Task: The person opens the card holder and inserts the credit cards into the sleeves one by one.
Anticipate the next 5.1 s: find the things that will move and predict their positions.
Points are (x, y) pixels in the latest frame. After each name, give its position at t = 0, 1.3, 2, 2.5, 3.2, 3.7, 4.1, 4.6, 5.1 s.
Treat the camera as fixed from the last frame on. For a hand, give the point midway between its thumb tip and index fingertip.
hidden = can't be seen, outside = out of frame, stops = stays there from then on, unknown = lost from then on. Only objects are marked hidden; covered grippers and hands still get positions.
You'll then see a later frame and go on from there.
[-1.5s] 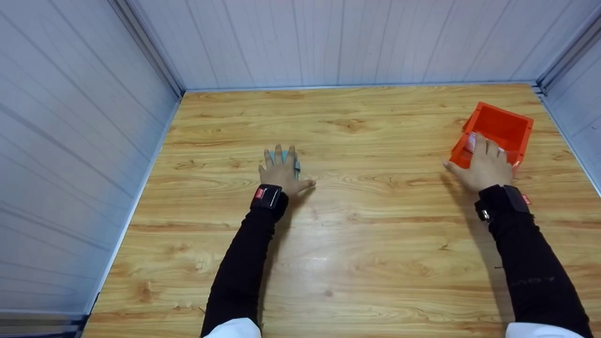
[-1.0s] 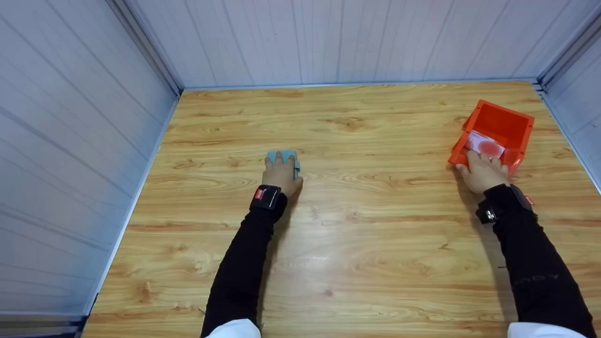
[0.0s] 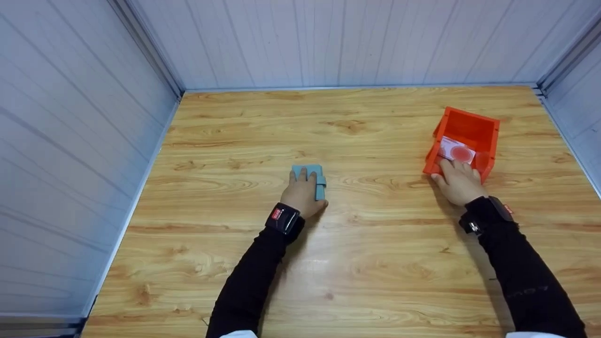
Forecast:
teal card holder: (309, 181) (350, 206) (354, 210) (352, 211) (350, 210) (353, 211) (354, 211) (350, 206) (355, 208)
orange plastic bin: (464, 144) (430, 154) (425, 159) stops
white and red credit card: (457, 151) (425, 160) (420, 162) stops
left hand: (317, 184) (356, 212) (348, 204) (343, 210) (342, 210) (342, 211) (343, 210) (368, 223) (357, 213)
right hand: (433, 171) (404, 185) (398, 178) (357, 204) (353, 204) (384, 201) (384, 209) stops

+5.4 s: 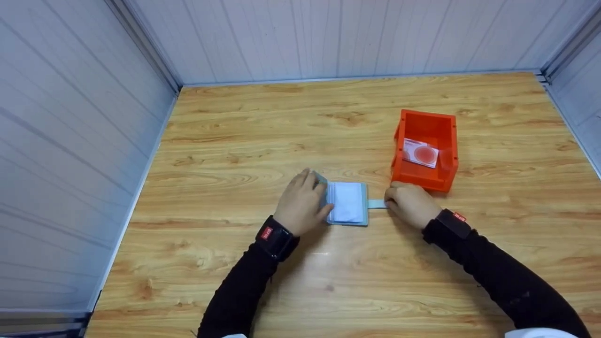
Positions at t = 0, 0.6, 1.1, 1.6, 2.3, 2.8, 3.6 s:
white and red credit card: (421, 153) (421, 153) (421, 153) (421, 153) hidden hidden (415, 131)
right hand: (384, 202) (384, 202) (395, 169) (408, 131) (414, 155) (414, 151) (417, 135)

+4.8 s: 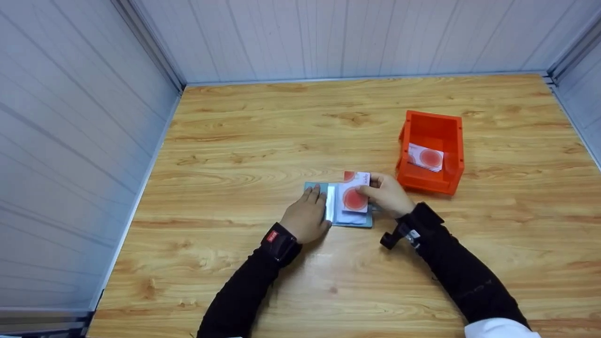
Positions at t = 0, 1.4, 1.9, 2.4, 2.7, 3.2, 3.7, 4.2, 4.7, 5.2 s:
teal card holder: (336, 206) (346, 208) (343, 206) (342, 206) (342, 207) (344, 207) (345, 207) (350, 208) (356, 210) (340, 209)
white and red credit card: (356, 192) (331, 196) (326, 195) (324, 194) (324, 194) (326, 193) (328, 196) (334, 202) (343, 203) (351, 203)
left hand: (324, 205) (321, 181) (314, 182) (311, 181) (312, 181) (313, 182) (316, 183) (322, 191) (329, 194) (335, 189)
right hand: (353, 184) (362, 209) (364, 211) stops

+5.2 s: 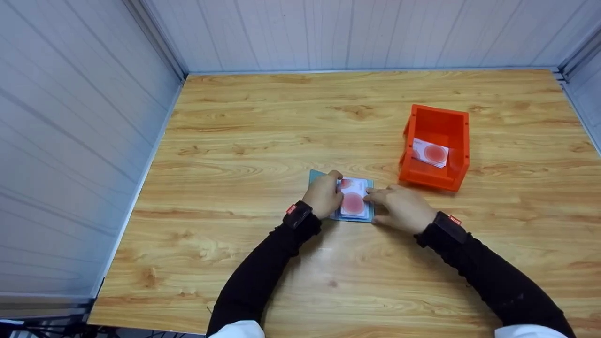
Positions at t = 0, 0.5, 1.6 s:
left hand: (337, 183) (342, 195) unknown

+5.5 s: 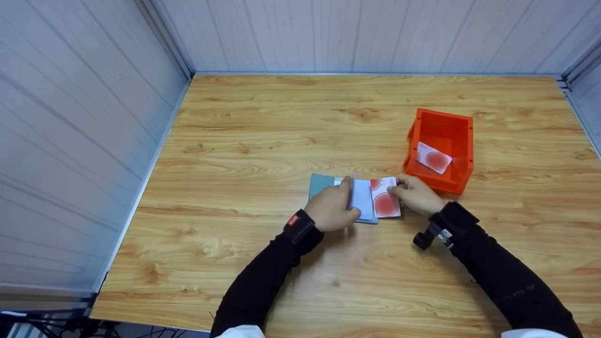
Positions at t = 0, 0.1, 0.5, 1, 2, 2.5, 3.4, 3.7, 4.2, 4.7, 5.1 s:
teal card holder: (353, 199) (348, 199) (346, 200) (345, 201) (343, 207) (343, 209) (351, 210) (351, 209) (348, 209) (346, 207) (345, 201)
white and red credit card: (343, 197) (341, 197) (333, 195) (332, 196) (330, 197) (330, 197) hidden hidden hidden hidden hidden
white and red credit card: (385, 197) (385, 197) (381, 196) (365, 191) (351, 196) (349, 197) (338, 197) (339, 197) (332, 197) stops
left hand: (349, 190) (342, 187) (324, 177) (318, 179) (316, 181) (316, 181) (317, 181) (317, 181) (318, 182) (321, 183) (325, 190)
right hand: (388, 189) (387, 189) (385, 186) (369, 182) (355, 187) (353, 187) (344, 187) (345, 187) (341, 186) (341, 188) (344, 178)

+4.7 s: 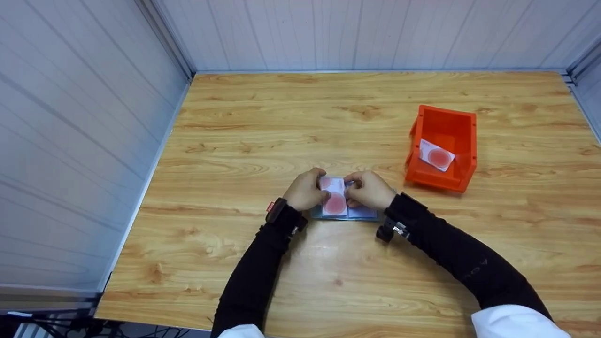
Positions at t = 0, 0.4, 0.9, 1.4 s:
left hand: (323, 181) (326, 188) (336, 197) unknown
right hand: (343, 186) (346, 176) (388, 139) unknown

